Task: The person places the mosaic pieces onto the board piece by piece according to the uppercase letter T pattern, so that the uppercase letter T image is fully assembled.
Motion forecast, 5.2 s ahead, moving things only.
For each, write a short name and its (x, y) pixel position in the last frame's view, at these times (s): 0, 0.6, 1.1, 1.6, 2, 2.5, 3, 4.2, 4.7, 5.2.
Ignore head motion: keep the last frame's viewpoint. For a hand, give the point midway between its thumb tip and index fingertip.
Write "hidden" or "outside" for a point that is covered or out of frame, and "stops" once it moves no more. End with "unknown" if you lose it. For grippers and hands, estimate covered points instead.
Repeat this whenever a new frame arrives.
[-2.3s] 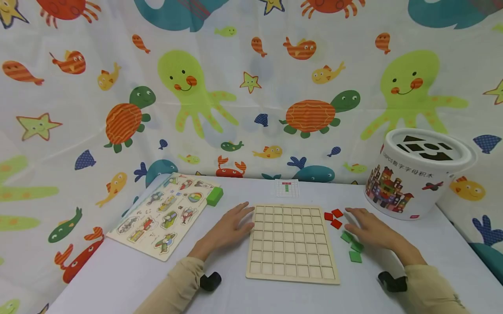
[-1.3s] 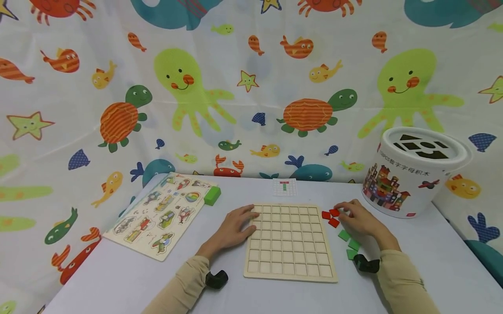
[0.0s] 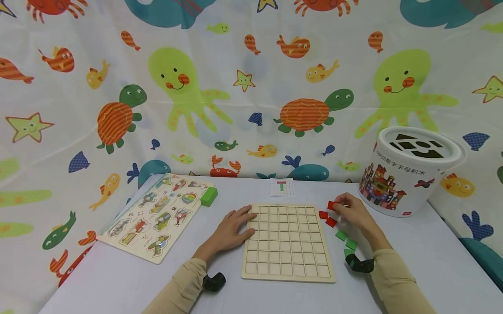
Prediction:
red square tile: (332, 205) (320, 205) (315, 206) (304, 206) (298, 209) (288, 210) (280, 212) (273, 217) stops
right hand: (330, 204) (320, 204) (314, 205) (303, 205) (297, 207) (288, 210) (279, 211) (272, 216) (274, 211) (287, 210)

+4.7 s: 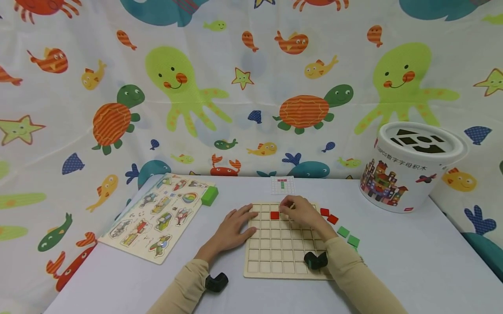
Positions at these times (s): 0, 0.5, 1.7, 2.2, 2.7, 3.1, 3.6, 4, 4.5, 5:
red square tile: (332, 219) (332, 219) (332, 219) (332, 218) (332, 218) (333, 214) (327, 211) (320, 208) (313, 206) (305, 206)
right hand: (275, 210) (288, 208) (322, 212) (328, 221) (329, 222) (328, 219) (322, 214) (316, 210) (308, 208) (301, 208)

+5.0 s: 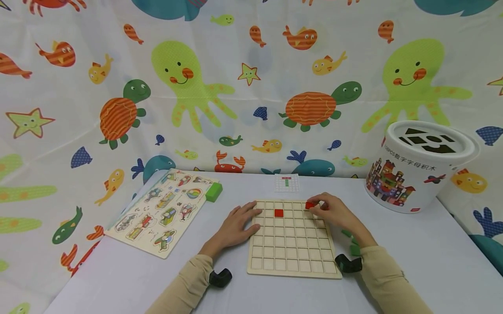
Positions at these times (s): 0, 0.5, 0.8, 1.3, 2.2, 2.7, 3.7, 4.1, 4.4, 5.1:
red square tile: (310, 205) (305, 206) (301, 207) (294, 207) (289, 211) stops
right hand: (305, 207) (300, 208) (297, 208) (289, 209) (285, 213) (284, 214) (286, 211) (303, 204) (318, 203) (326, 209)

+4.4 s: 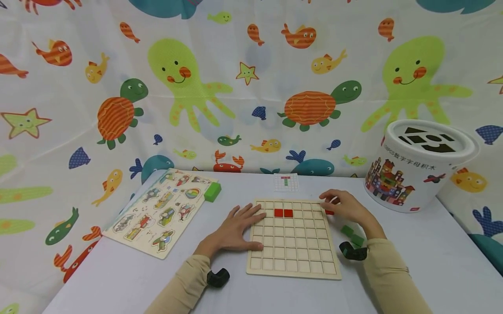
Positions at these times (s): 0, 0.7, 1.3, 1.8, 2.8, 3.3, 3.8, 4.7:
red square tile: (329, 211) (329, 207) (331, 205) (330, 202) (318, 200) (311, 202) (304, 205) (299, 207)
right hand: (317, 202) (325, 209) (329, 205) (328, 201) (317, 197) (311, 199) (304, 202) (299, 204)

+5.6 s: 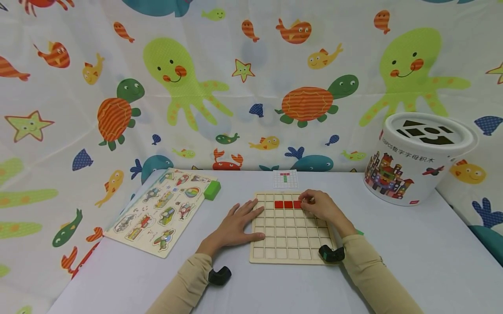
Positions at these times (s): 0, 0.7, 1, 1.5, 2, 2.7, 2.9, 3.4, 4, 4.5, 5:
green square tile: (347, 226) (347, 226) (347, 226) (347, 226) (347, 226) (347, 226) (347, 226) (338, 216) (332, 210) stops
green square tile: (359, 232) (359, 232) (359, 232) (359, 232) (359, 232) (356, 235) (355, 233) (345, 220) (341, 214) stops
green square tile: hidden hidden hidden hidden (356, 245) (355, 247) (355, 243) (348, 225) (346, 223) (346, 222) (342, 215)
right hand: (296, 203) (296, 204) (296, 204) (303, 199) (322, 208) (343, 235) (343, 236) (337, 224) (341, 225) (341, 225) (336, 216)

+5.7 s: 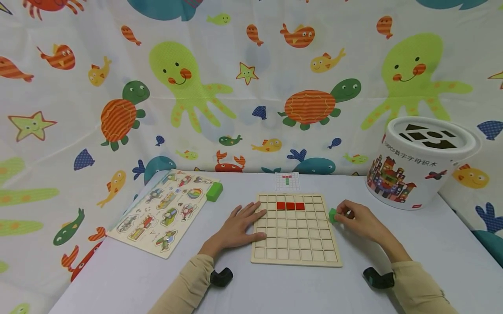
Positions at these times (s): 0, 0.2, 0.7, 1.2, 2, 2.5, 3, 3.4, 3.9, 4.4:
green square tile: (333, 217) (331, 216) (325, 216) (321, 214) (312, 214) (306, 214) (301, 214) (297, 213) (292, 213) (290, 213)
right hand: (332, 216) (331, 216) (325, 215) (320, 212) (311, 211) (305, 212) (301, 211) (296, 211) (292, 212) (291, 212)

